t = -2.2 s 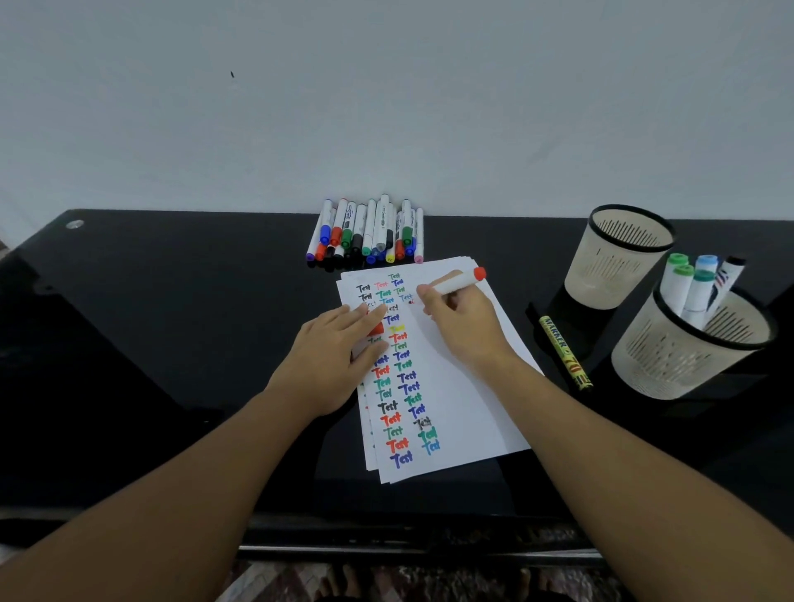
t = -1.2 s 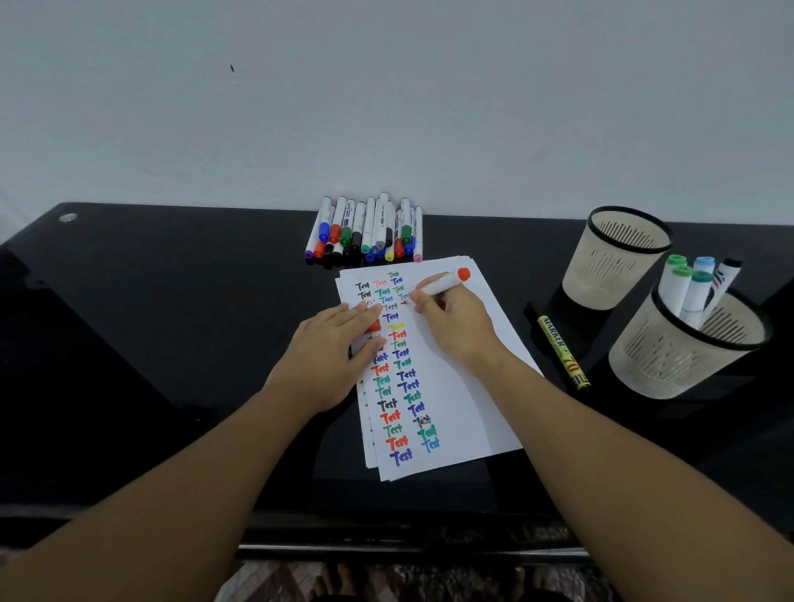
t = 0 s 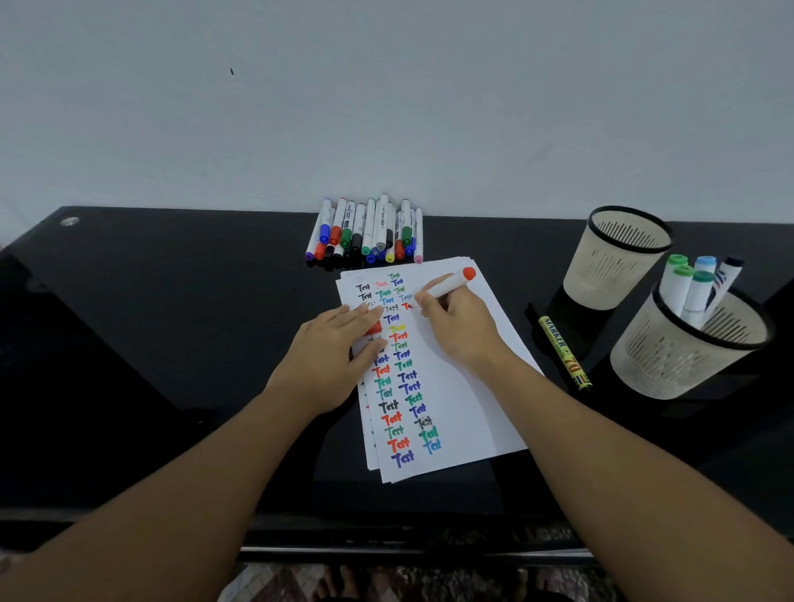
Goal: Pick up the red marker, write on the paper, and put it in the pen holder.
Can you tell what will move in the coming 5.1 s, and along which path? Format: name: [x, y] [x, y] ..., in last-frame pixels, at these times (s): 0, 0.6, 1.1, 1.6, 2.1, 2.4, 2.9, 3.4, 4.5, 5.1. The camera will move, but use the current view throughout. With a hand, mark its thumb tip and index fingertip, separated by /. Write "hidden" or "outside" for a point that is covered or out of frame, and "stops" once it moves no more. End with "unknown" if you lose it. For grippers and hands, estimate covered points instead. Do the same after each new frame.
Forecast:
white marker with red end: [445, 285] [447, 285] [449, 286] [455, 285] [433, 297] [436, 313] [412, 320] [411, 311] [471, 304] [618, 284]
red marker cap: [375, 328] [375, 329] [374, 328] [364, 329] [361, 319] [366, 319] [371, 322] [384, 293] [432, 324] [595, 327]
left hand: [380, 337]/[377, 302] [380, 336]/[377, 301] [380, 337]/[377, 299] [370, 334]/[368, 317] [359, 326]/[358, 304] [360, 326]/[363, 307] [366, 331]/[373, 312] [376, 334]/[343, 269] [413, 377]/[395, 302] [427, 403]/[406, 336]
right hand: [420, 289]/[420, 294] [421, 289]/[423, 298] [425, 286]/[425, 298] [441, 281]/[430, 277] [429, 297]/[425, 259] [435, 316]/[419, 299] [400, 317]/[390, 302] [404, 309]/[382, 261] [467, 331]/[470, 297] [609, 289]/[615, 299]

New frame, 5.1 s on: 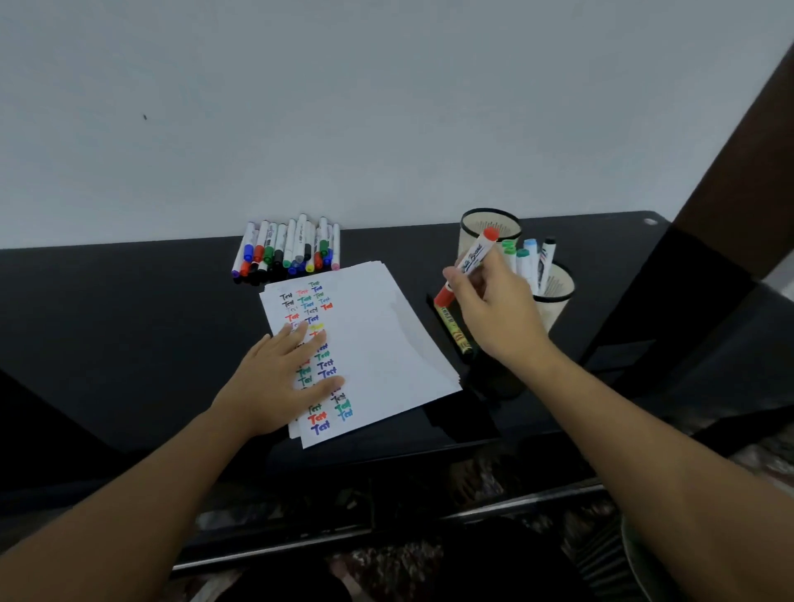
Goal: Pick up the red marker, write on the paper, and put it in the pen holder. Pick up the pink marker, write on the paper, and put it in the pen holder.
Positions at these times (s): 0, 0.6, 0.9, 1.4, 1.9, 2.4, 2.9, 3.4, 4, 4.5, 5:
white marker with red end: [468, 266] [549, 252] [525, 290] stops
white marker with pink end: [336, 247] [336, 247] [336, 247] [336, 247] [336, 247] [336, 250] [321, 300] [332, 325] [321, 326] [344, 278] [366, 282]
red marker cap: [445, 297] [535, 289] [529, 328] hidden hidden hidden hidden hidden hidden hidden hidden
left hand: [338, 378]/[323, 330] [339, 380]/[322, 330] [339, 379]/[322, 331] [314, 348]/[293, 312] [310, 346]/[295, 312] [308, 345]/[296, 311] [308, 344]/[294, 314] [308, 344]/[292, 312] [292, 337]/[294, 313] [286, 333]/[283, 313] [307, 347]/[311, 323]
right hand: [451, 268]/[460, 275] [533, 259]/[551, 258] [522, 250]/[542, 233] [374, 290]/[369, 285] [358, 271]/[325, 260] [349, 267]/[337, 256] [328, 310]/[289, 292] [324, 325]/[319, 313] [307, 325]/[322, 330] [351, 293]/[327, 300] [341, 276]/[333, 279]

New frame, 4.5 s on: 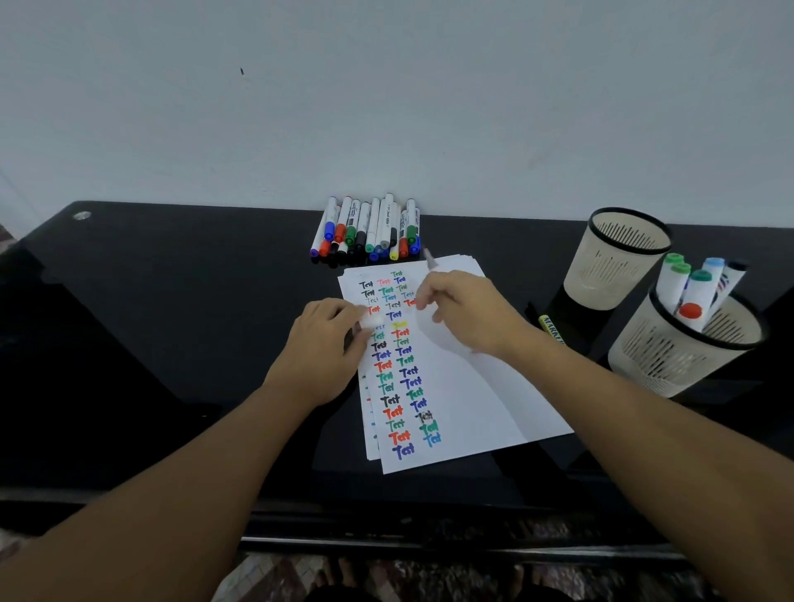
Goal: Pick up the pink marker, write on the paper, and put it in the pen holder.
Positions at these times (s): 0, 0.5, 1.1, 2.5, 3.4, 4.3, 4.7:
white marker with pink end: [435, 273] [462, 282] [465, 287] [460, 291] [461, 291] [463, 289] [453, 306]
left hand: [367, 329]/[364, 305] [392, 351]/[393, 321] [399, 358]/[389, 317] [399, 358]/[389, 318] [399, 357]/[388, 317] [391, 346]/[383, 306] [362, 328]/[367, 308]
right hand: [445, 294]/[417, 298] [439, 273]/[427, 275] [431, 285]/[430, 302] [432, 291]/[428, 300] [434, 291]/[431, 301] [437, 290]/[435, 298] [443, 311]/[430, 276]

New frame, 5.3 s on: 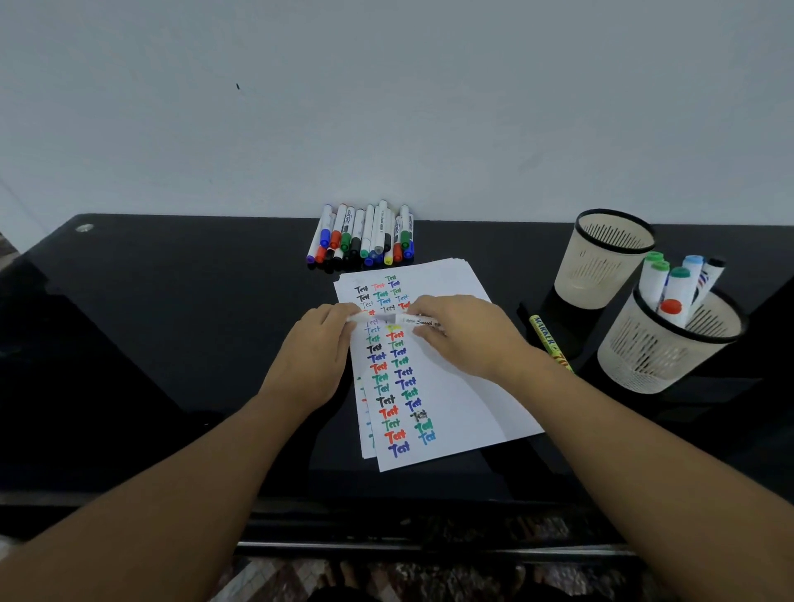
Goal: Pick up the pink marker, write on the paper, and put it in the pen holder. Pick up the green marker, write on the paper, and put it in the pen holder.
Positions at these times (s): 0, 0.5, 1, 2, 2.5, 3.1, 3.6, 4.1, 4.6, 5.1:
white marker with pink end: [424, 321] [409, 321] [404, 325] [443, 309] [500, 296] [742, 270] [735, 271] [661, 286] stops
white marker cap: [361, 318] [365, 319] [367, 323] [428, 358] [489, 338] [673, 319] hidden hidden hidden hidden
left hand: [347, 321]/[351, 305] [354, 326]/[361, 309] [361, 330]/[359, 285] [386, 349]/[364, 312] [419, 394]/[399, 327] [419, 398]/[399, 332] [419, 397]/[398, 332] [421, 398]/[398, 332] [397, 363]/[378, 311] [389, 353]/[375, 310]
right hand: [418, 320]/[411, 305] [401, 320]/[388, 306] [390, 326]/[374, 295] [448, 297]/[423, 275] [488, 307]/[487, 323] [704, 277]/[691, 297] [694, 287]/[707, 297] [653, 255]/[702, 209] [457, 300]/[447, 280] [427, 249]/[392, 241]

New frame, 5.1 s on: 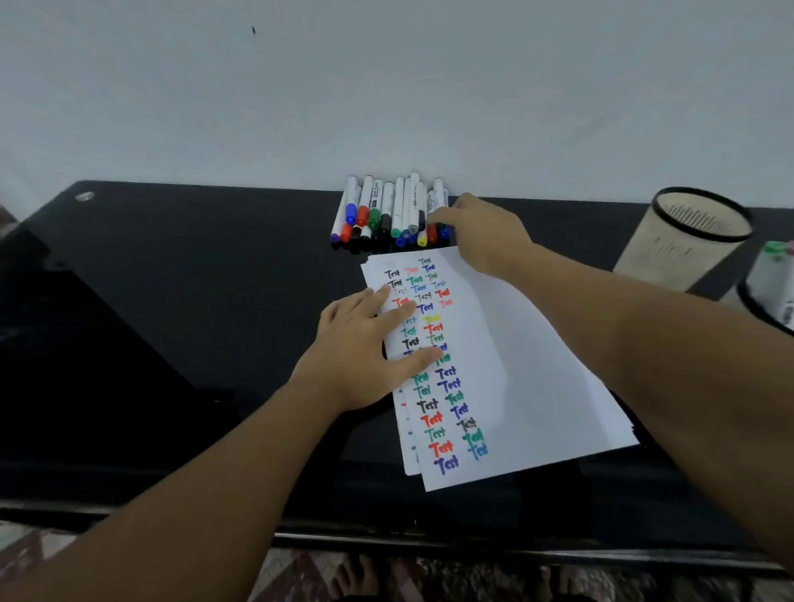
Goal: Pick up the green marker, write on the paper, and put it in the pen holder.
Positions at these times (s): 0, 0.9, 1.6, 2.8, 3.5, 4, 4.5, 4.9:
white marker with green end: [439, 201] [467, 220] [465, 311] [479, 308] [500, 293] [491, 294] [490, 293] [496, 292]
green marker cap: hidden hidden [445, 308] [409, 317] stops
left hand: [433, 352]/[411, 299] [434, 349]/[412, 299] [429, 345]/[406, 297] [401, 325]/[401, 292] stops
right hand: [468, 229]/[428, 219] [463, 242]/[443, 212] [454, 312]/[451, 303] [496, 288]/[461, 274] [468, 293]/[463, 307] [462, 296]/[458, 306] [464, 297]/[463, 304] [469, 296]/[466, 309]

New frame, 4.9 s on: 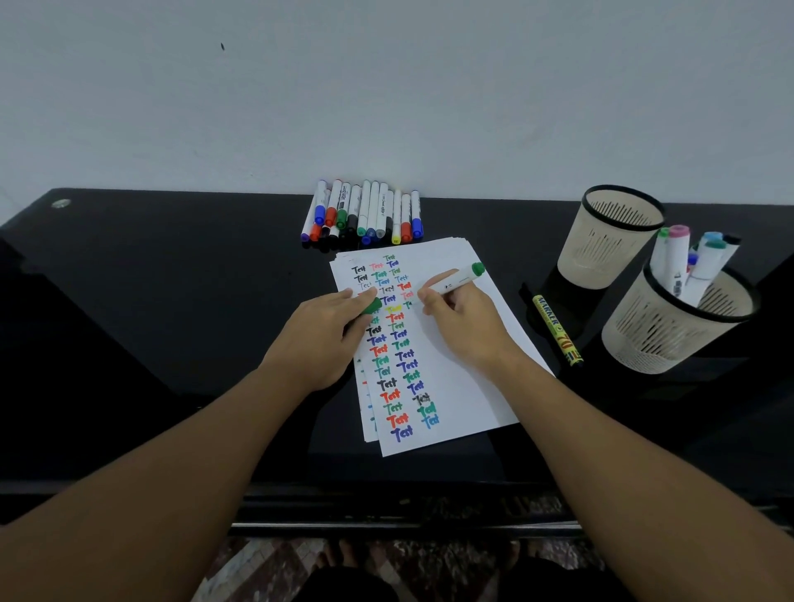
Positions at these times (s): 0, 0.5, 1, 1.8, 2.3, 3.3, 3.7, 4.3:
white marker with green end: [452, 282] [452, 281] [451, 283] [453, 282] [452, 283] [433, 283] [420, 306] [409, 307]
right hand: [425, 285]/[424, 298] [425, 286]/[424, 293] [424, 287]/[424, 296] [426, 286]/[427, 295] [429, 285]/[426, 296] [453, 311]/[425, 253] [416, 312]/[416, 280] [393, 304]/[389, 283]

